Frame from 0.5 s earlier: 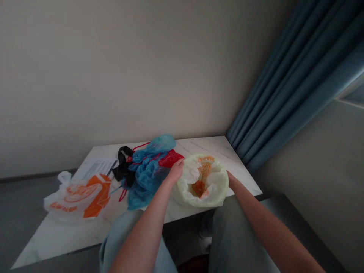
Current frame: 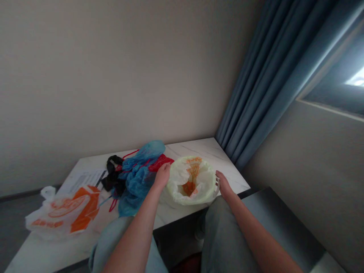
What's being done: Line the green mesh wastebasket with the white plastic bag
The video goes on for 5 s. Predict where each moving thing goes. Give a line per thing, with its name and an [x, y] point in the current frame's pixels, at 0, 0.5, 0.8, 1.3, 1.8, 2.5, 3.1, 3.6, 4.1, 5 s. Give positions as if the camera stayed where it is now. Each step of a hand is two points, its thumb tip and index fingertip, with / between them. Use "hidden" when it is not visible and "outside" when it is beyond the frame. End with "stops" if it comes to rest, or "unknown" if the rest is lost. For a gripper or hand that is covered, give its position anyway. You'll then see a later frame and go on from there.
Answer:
left hand: [169, 164]/[172, 164] [150, 178]/[152, 183] [165, 179]/[168, 185] [168, 176]/[169, 181] [169, 177]/[171, 179] [169, 178]/[166, 175] [164, 170]/[159, 165] [160, 177]/[161, 177] [169, 186]/[165, 187] [165, 175]/[164, 170]
right hand: [216, 173]/[214, 171] [228, 173]/[224, 174] [217, 173]/[214, 176] [217, 173]/[214, 176] unknown

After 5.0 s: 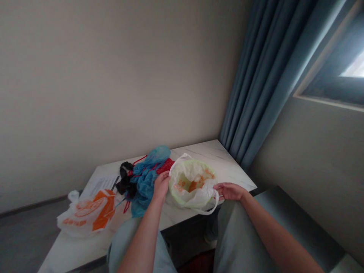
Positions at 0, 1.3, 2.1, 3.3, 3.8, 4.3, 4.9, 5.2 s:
left hand: [171, 177]/[171, 172] [178, 185]/[175, 188] [180, 185]/[175, 188] [172, 181]/[173, 180] [172, 187]/[168, 190] [172, 183]/[172, 184] [175, 184]/[172, 174] [175, 182]/[173, 180]
right hand: [223, 186]/[216, 189] [218, 181]/[214, 180] [222, 177]/[221, 177] [222, 174]/[226, 182] [216, 179]/[212, 182] [215, 184]/[212, 185] [219, 180]/[216, 180] [220, 177]/[216, 177]

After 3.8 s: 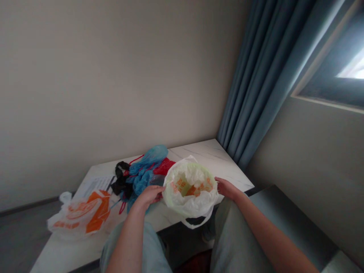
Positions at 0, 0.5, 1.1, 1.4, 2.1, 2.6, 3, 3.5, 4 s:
left hand: [169, 188]/[165, 191] [169, 184]/[168, 184] [171, 184]/[169, 174] [171, 182]/[170, 180] [176, 186]/[170, 193] [169, 177]/[168, 178] [166, 181]/[166, 184] [172, 181]/[171, 187] [169, 182]/[167, 181]
right hand: [213, 179]/[209, 182] [212, 184]/[209, 185] [216, 180]/[213, 180] [217, 177]/[213, 176] [221, 176]/[217, 170] [223, 180]/[215, 173] [217, 174]/[216, 179] [215, 179]/[213, 180] [215, 186]/[214, 187]

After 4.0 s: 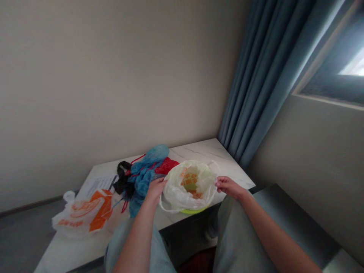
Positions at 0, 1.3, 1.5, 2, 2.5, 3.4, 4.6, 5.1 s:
white plastic bag with orange print: [190, 186] [188, 178] [188, 178] [188, 178] [194, 185] [192, 190] stops
left hand: [171, 180]/[168, 180] [153, 172]/[147, 178] [143, 170]/[144, 170] [161, 169]/[160, 163] [195, 182]/[198, 176] [191, 178]/[190, 173] [189, 176]/[190, 175] [187, 176]/[188, 175]
right hand: [216, 185]/[216, 186] [227, 154]/[227, 153] [227, 155]/[227, 152] [220, 155]/[216, 159] [201, 168]/[200, 170] [192, 181]/[189, 182] [191, 184]/[190, 173] [197, 181]/[193, 175]

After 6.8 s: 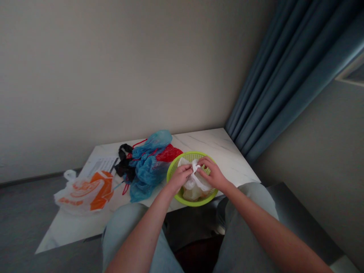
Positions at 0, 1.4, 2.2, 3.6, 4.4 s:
left hand: [196, 171]/[199, 168] [184, 162]/[182, 162] [173, 159]/[171, 157] [192, 168]/[190, 162] [196, 169]/[192, 159]
right hand: [198, 170]/[197, 168] [207, 165]/[208, 170] [215, 158]/[213, 159] [197, 177]/[193, 175] [198, 174]/[196, 170]

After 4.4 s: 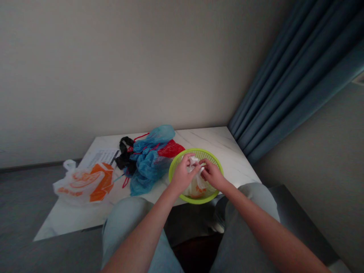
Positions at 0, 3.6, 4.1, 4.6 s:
white plastic bag with orange print: hidden hidden outside [173, 201]

